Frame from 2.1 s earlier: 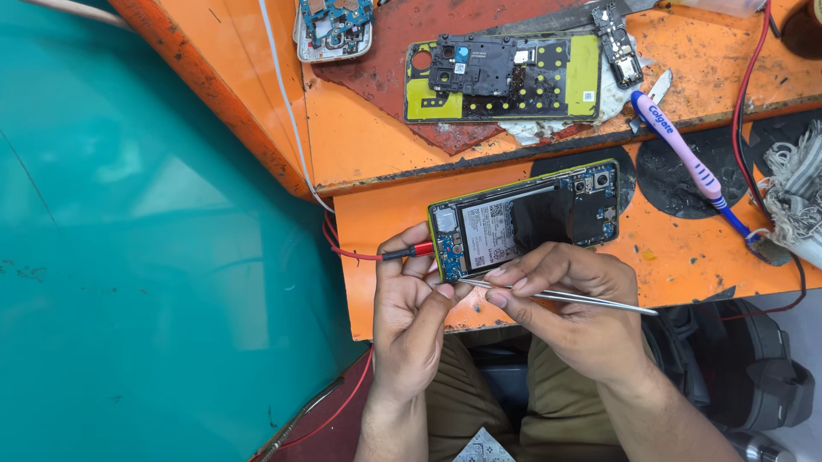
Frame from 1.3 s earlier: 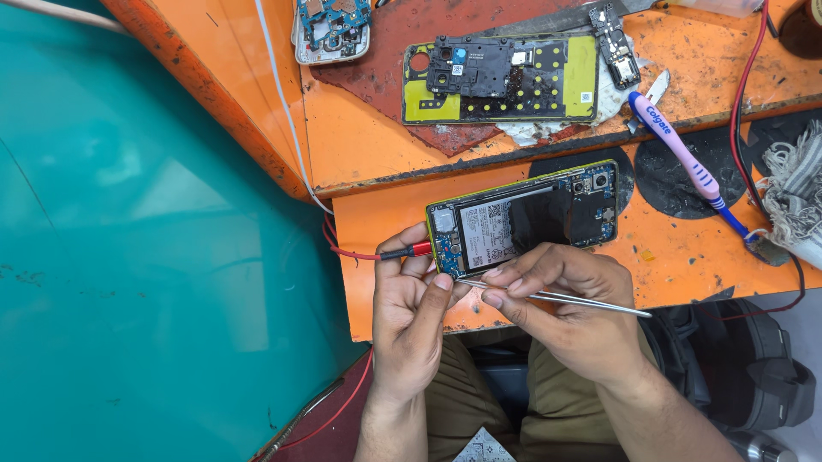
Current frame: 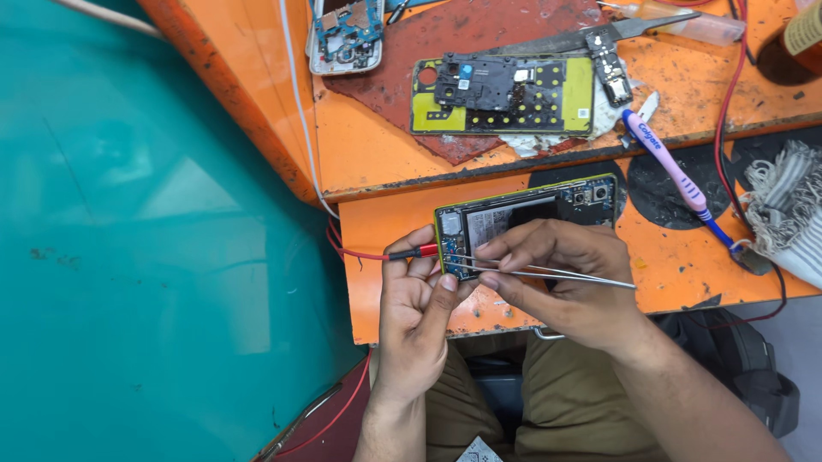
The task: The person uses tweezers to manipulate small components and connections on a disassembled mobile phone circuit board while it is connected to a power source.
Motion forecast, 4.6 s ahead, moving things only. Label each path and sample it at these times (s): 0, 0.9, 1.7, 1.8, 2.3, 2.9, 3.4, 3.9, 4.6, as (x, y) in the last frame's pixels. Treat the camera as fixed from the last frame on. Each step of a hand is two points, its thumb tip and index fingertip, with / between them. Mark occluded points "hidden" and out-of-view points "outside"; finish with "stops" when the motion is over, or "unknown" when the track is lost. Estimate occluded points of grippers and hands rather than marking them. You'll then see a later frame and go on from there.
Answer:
metal tweezers: (545, 272) (559, 268) (572, 270) (576, 268) (597, 267) (572, 274) (570, 273) (561, 276) (554, 277)
right hand: (498, 281)/(511, 270) (513, 270)/(535, 272) (523, 278)/(550, 276) (526, 277)/(553, 274) (543, 273)/(571, 274) (522, 281)/(545, 280) (519, 281)/(541, 280) (508, 284)/(525, 279) (513, 279)/(537, 286)

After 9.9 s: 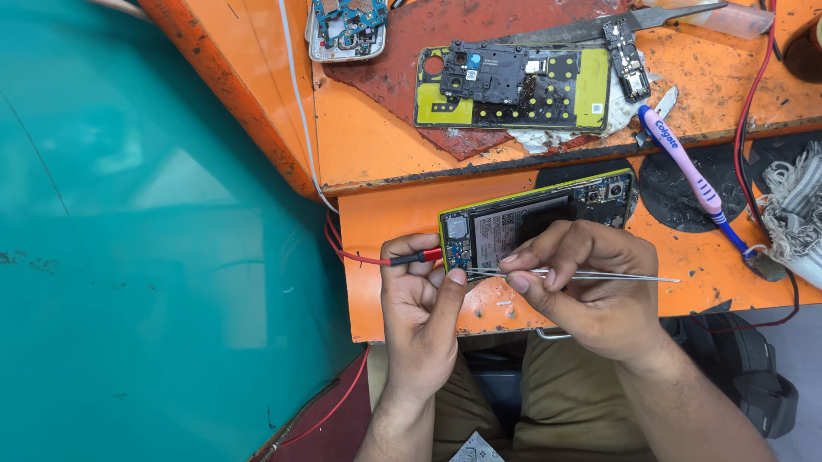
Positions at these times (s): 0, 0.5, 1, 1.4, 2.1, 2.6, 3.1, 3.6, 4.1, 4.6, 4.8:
metal tweezers: (573, 275) (583, 264) (586, 263) (586, 262) (563, 268) (566, 267) (575, 255) (577, 253) (575, 264) stops
left hand: (460, 272)/(433, 235) (438, 279)/(433, 233) (446, 292)/(433, 231) (446, 293)/(432, 231) (453, 287)/(433, 233) stops
right hand: (522, 280)/(555, 288) (530, 266)/(563, 265) (534, 261)/(564, 256) (534, 260)/(562, 252) (518, 271)/(544, 264) (526, 278)/(557, 273) (533, 264)/(569, 262) (538, 264)/(578, 260) (533, 280)/(577, 278) stops

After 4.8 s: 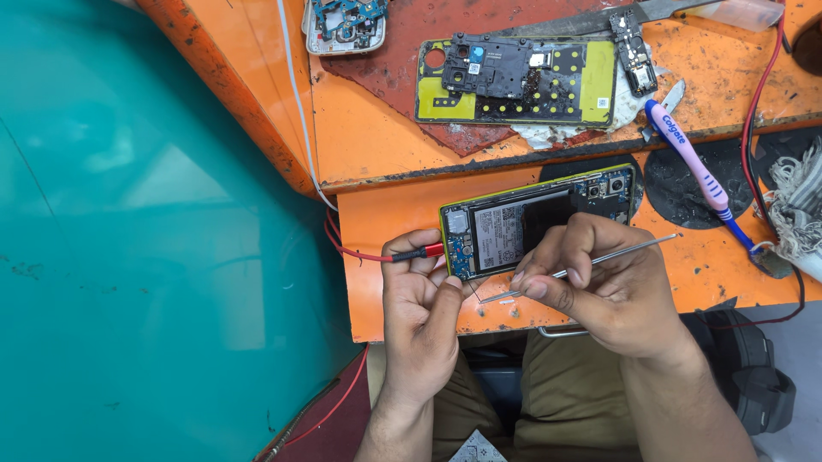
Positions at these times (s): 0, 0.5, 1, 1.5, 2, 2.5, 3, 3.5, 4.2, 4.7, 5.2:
metal tweezers: (581, 267) (592, 265) (534, 372) (527, 341) (531, 351) (533, 355) (533, 335) (526, 307) (555, 301) (564, 294) (562, 284)
left hand: (455, 281)/(432, 229) (455, 283)/(434, 231) (461, 282)/(437, 236) (460, 283)/(437, 235) (462, 282)/(438, 233) (464, 281)/(437, 232) (467, 278)/(442, 230) (469, 276)/(442, 231) (464, 275)/(441, 231) (466, 279)/(440, 229) (476, 276)/(434, 232)
right hand: (535, 280)/(584, 283) (542, 274)/(586, 274) (497, 320)/(524, 289) (483, 299)/(496, 291) (488, 295)/(503, 293) (488, 301)/(504, 298) (488, 288)/(516, 283) (494, 271)/(518, 271) (514, 266)/(532, 264) (513, 270)/(527, 264) (513, 270)/(524, 260)

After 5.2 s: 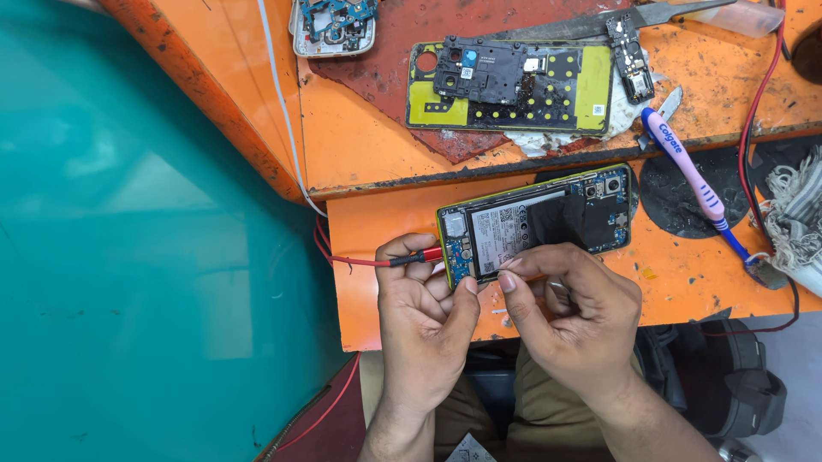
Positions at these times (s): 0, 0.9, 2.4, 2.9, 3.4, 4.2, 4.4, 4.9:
metal tweezers: (559, 291) (560, 280) (552, 287) (552, 289) (612, 298) (603, 315) (598, 316) (595, 315)
right hand: (509, 276)/(520, 267) (509, 274)/(519, 265) (511, 272)/(509, 253) (516, 274)/(509, 254) (587, 279)/(541, 262) (530, 304)/(544, 297) (525, 306)/(540, 299) (522, 304)/(538, 303)

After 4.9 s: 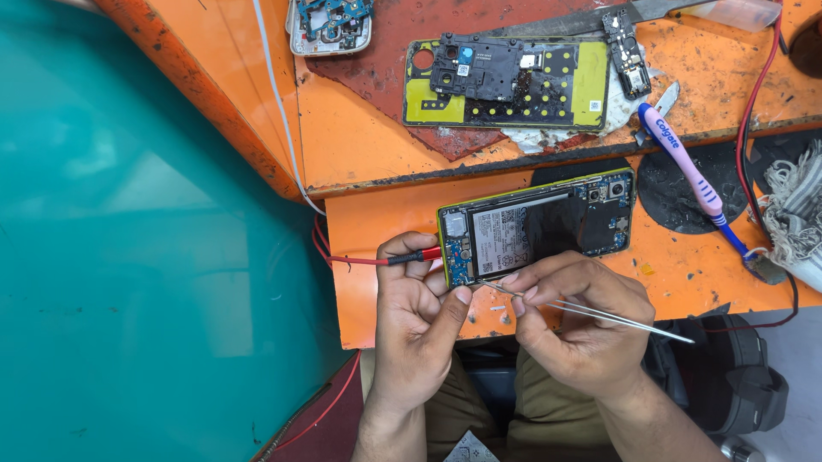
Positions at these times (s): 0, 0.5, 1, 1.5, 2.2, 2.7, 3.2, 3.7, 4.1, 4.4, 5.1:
metal tweezers: (591, 312) (588, 311) (588, 309) (588, 305) (590, 289) (593, 289) (584, 278) (585, 270) (591, 266) (594, 265) (581, 266)
right hand: (519, 301)/(534, 299) (517, 301)/(533, 299) (518, 301)/(531, 299) (517, 300)/(533, 296) (531, 293)/(551, 277) (541, 295)/(559, 277) (538, 282)/(554, 274) (542, 274)/(560, 263) (546, 271)/(568, 260) (549, 270)/(572, 257) (540, 272)/(570, 255)

